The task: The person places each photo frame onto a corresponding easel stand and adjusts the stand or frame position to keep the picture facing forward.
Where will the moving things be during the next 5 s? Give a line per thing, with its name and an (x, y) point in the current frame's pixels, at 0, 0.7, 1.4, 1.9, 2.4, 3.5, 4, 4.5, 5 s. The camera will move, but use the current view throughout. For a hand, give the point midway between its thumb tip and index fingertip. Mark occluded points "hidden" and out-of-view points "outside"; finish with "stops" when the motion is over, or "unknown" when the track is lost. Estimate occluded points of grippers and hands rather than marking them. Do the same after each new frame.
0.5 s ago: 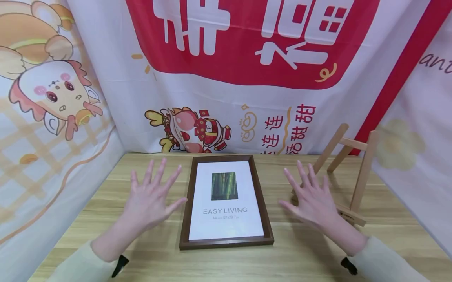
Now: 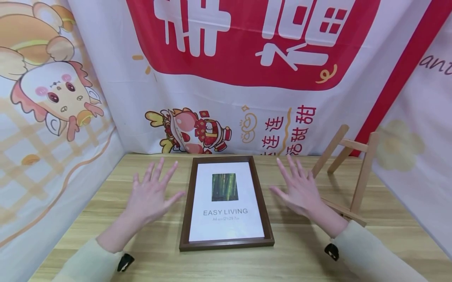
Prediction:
brown wooden photo frame: (225, 200) (225, 200) (225, 200) (226, 200) (226, 200) (228, 183) (230, 165) (242, 157) (264, 155)
left hand: (178, 175) (180, 182) (184, 194) (187, 197) (187, 197) (186, 185) (186, 172) (198, 163) (219, 158)
right hand: (270, 172) (260, 177) (256, 190) (256, 192) (255, 193) (260, 176) (265, 163) (280, 159) (303, 162)

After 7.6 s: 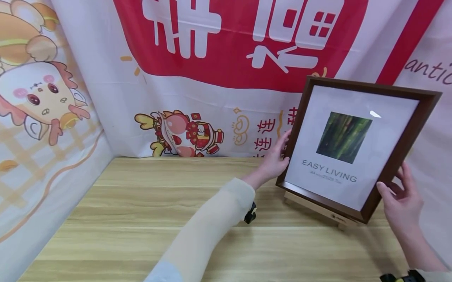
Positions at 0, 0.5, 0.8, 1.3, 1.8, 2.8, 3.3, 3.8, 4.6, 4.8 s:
brown wooden photo frame: (339, 148) (342, 150) (341, 151) (342, 151) (342, 151) (340, 151) (327, 149) (299, 144) (269, 141) (263, 141)
light wooden easel stand: (320, 210) (320, 210) (320, 210) (320, 210) (320, 210) (317, 213) (305, 209) (281, 203) (257, 200) (252, 200)
left hand: (286, 144) (290, 145) (290, 145) (285, 161) (284, 180) (283, 180) (272, 180) (252, 179) (227, 179) (221, 180)
right hand: (384, 172) (386, 174) (385, 173) (385, 185) (374, 207) (352, 211) (342, 205) (319, 196) (292, 187) (288, 186)

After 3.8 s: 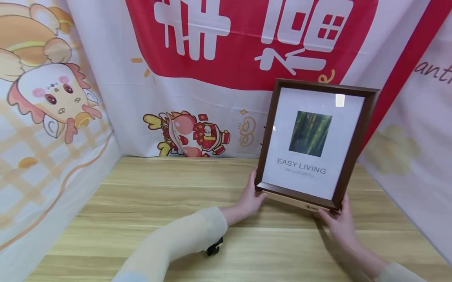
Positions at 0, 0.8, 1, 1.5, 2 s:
brown wooden photo frame: (307, 146) (276, 142) (270, 142) (256, 141) (253, 141)
light wooden easel stand: (293, 202) (268, 198) (263, 199) (251, 199) (248, 198)
left hand: (258, 180) (233, 180) (228, 181) (216, 183) (213, 183)
right hand: (326, 198) (299, 189) (294, 188) (283, 186) (280, 185)

